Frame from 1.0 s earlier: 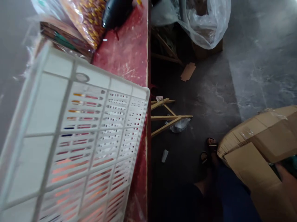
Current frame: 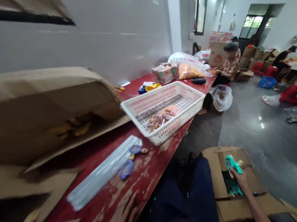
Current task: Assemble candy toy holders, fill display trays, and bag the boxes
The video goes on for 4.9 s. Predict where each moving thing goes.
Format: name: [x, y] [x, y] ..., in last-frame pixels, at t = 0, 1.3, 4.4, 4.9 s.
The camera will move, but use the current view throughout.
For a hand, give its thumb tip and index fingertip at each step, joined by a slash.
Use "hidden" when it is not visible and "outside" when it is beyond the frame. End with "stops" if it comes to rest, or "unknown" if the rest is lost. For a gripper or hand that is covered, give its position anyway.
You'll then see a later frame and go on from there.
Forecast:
bunch of green toy holders: [233, 165] [136, 164] hidden hidden
right hand: [231, 167]/[233, 169] [138, 170]/[133, 157] unknown

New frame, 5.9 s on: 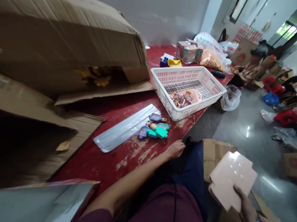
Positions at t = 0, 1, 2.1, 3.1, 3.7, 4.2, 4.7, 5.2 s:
stack of flat brown cardboard inserts: [232, 179] [194, 114] stops
single brown cardboard insert: hidden hidden [197, 119] [177, 151] [149, 149] outside outside outside
left hand: [184, 149]/[186, 149] [166, 159]/[169, 157] [171, 139]/[170, 134] [178, 149]/[175, 146] [128, 159]/[117, 155] outside outside outside
right hand: [233, 179]/[235, 171] [194, 118]/[196, 121] [198, 126]/[197, 131] [186, 142]/[193, 127] [164, 141]/[164, 134] [81, 185]/[54, 177] [57, 191]/[22, 191] [73, 183]/[38, 198]

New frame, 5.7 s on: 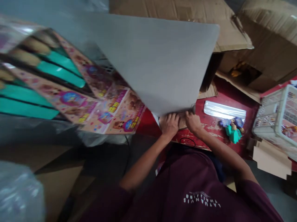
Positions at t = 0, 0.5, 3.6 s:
right hand: [188, 117]/[186, 116] [181, 121]/[180, 118] [294, 114]/outside

